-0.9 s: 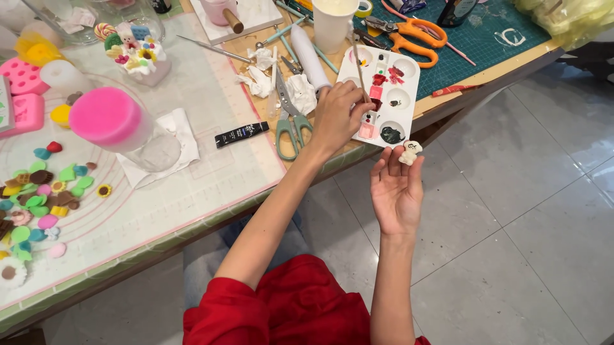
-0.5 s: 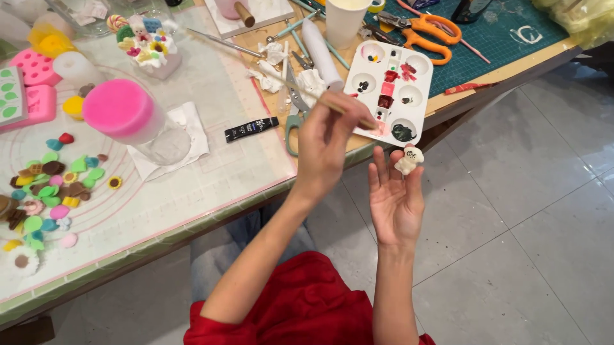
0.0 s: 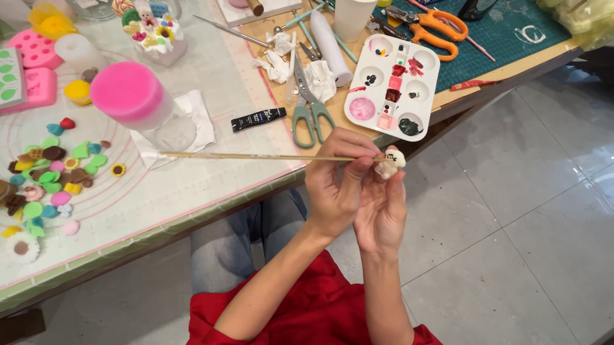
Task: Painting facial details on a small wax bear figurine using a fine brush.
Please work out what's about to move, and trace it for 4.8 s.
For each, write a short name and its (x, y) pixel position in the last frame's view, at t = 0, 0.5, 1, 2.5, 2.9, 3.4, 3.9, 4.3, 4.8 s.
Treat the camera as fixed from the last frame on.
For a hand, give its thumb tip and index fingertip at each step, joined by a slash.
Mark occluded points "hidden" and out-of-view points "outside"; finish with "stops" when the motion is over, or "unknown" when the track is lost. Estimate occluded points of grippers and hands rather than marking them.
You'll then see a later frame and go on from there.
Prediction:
long thin wooden paintbrush: (264, 157) (257, 160) (255, 134) (258, 129) (258, 129) (254, 129) (258, 140) stops
right hand: (403, 174)/(390, 148) (402, 171)/(384, 149) (401, 171)/(381, 151) stops

